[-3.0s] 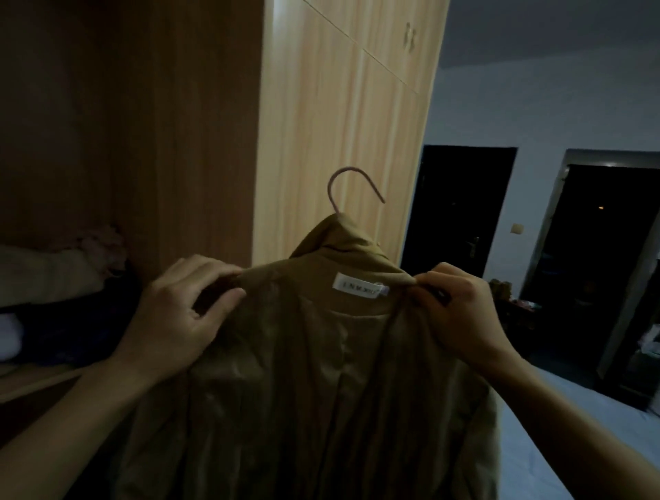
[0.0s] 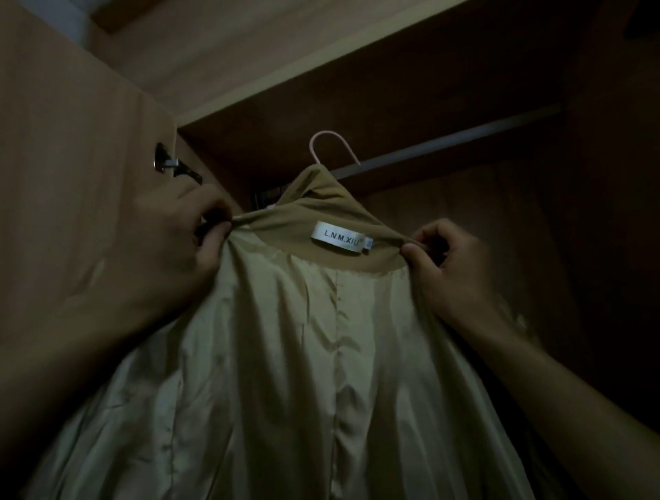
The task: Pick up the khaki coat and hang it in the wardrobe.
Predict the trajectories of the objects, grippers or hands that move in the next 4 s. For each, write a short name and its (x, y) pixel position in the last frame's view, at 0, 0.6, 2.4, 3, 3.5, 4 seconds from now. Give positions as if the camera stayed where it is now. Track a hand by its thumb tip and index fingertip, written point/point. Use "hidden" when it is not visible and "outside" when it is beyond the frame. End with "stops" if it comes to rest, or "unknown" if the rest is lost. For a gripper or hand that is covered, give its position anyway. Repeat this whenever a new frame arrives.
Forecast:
khaki coat on a hanger: (309, 371) (297, 314) (279, 322) (304, 336) (288, 357) (308, 362)
left hand: (227, 222)/(226, 219) (247, 237)/(245, 236) unknown
right hand: (404, 245)/(409, 244) (353, 243)/(353, 244) (303, 299)/(316, 275) (342, 336)/(350, 308) (325, 350)/(335, 320) (356, 354)/(369, 326)

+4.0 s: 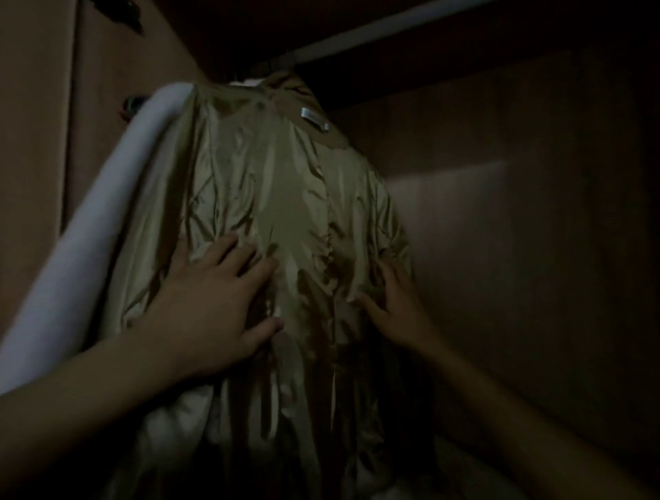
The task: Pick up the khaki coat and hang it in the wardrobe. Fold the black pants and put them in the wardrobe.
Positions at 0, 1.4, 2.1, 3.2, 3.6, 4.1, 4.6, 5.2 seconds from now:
khaki coat on a hanger: (289, 294) (246, 339) (246, 339) hidden hidden hidden hidden hidden

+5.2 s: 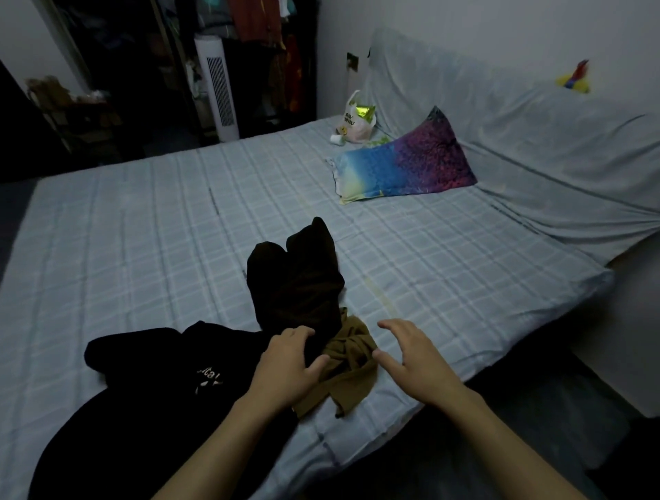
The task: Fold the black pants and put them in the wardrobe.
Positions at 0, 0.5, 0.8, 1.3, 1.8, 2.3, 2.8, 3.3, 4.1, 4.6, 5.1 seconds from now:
black pants with R label: (296, 291) (296, 291) (296, 291) (296, 291) (296, 289) (304, 299) (293, 264) (281, 167) (288, 263) (251, 296) (238, 299)
left hand: (328, 352)/(313, 324) (289, 286)/(278, 272) (288, 270)/(280, 263) (266, 242)/(257, 240) (270, 239)/(263, 236) (262, 258)/(262, 253) (253, 219)/(251, 207) (228, 121)/(211, 112) (212, 258)/(212, 255) (155, 283)/(150, 278) (115, 285)/(103, 271)
right hand: (372, 349)/(377, 320) (329, 284)/(334, 266) (328, 264)/(329, 250) (299, 229)/(299, 220) (293, 244)/(286, 229) (311, 247)/(308, 241) (317, 215)/(311, 209) (297, 132)/(298, 114) (299, 207)/(304, 204) (270, 213)/(273, 206) (303, 190)/(307, 185)

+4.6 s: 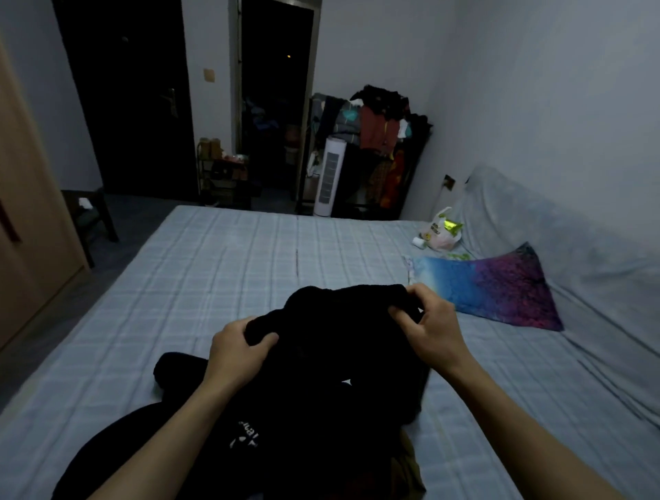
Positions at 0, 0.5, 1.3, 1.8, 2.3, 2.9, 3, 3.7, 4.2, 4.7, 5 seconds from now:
black pants with R label: (345, 376) (351, 382) hidden hidden hidden hidden outside outside outside outside outside
left hand: (275, 333)/(271, 327) (260, 328)/(260, 314) unknown
right hand: (390, 309)/(397, 306) (433, 303)/(440, 301) outside unknown

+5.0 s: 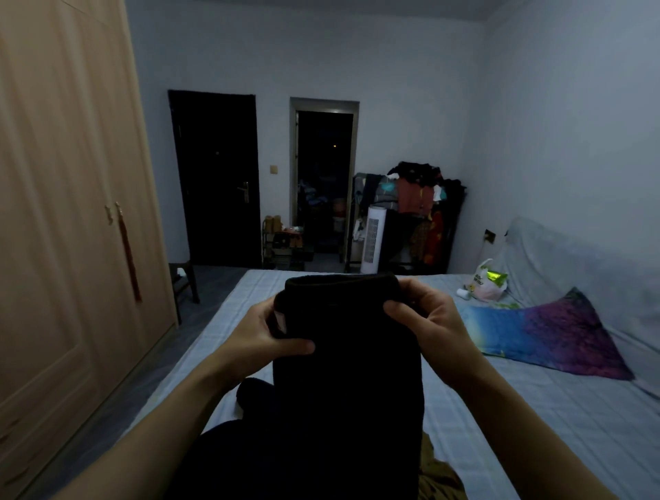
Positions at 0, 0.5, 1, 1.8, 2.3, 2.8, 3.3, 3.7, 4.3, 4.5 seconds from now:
black pants with R label: (349, 402) (346, 298) (318, 314) (293, 426) (295, 426) (322, 382) (336, 318) (327, 369) stops
left hand: (313, 350)/(311, 302) (311, 227)/(312, 176) (247, 225)/(262, 178) (202, 341)/(215, 275) (191, 342)/(216, 291) (275, 283)/(281, 257) (334, 236)/(329, 233) (323, 288)/(312, 282) (318, 336)/(313, 332) (324, 343)/(323, 335)
right hand: (387, 304)/(377, 288) (429, 173)/(418, 157) (409, 174)/(393, 151) (353, 357)/(339, 327) (350, 334)/(332, 305) (369, 288)/(357, 274) (368, 247)/(364, 246) (358, 286)/(365, 284) (347, 337)/(352, 335) (340, 341)/(346, 339)

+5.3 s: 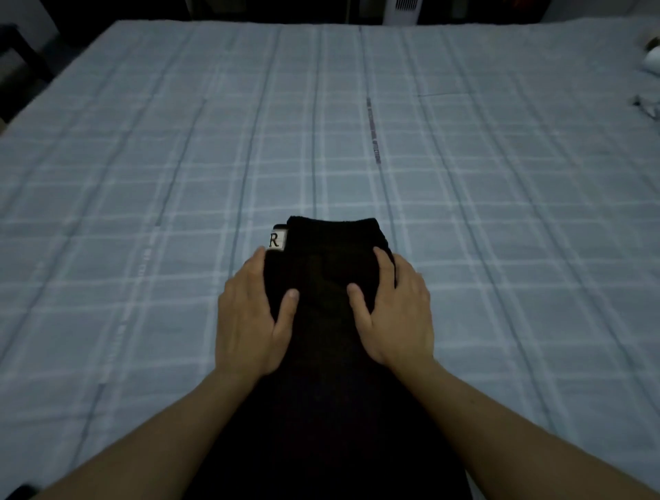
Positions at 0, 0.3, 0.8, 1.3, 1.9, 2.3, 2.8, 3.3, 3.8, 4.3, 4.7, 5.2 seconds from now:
black pants with R label: (325, 381) (333, 399) outside hidden hidden hidden hidden hidden hidden hidden hidden hidden
left hand: (291, 289)/(260, 250) (284, 276)/(262, 258) (260, 379)/(211, 306) unknown
right hand: (355, 283)/(381, 248) (376, 272)/(398, 252) (445, 387)/(456, 315) unknown

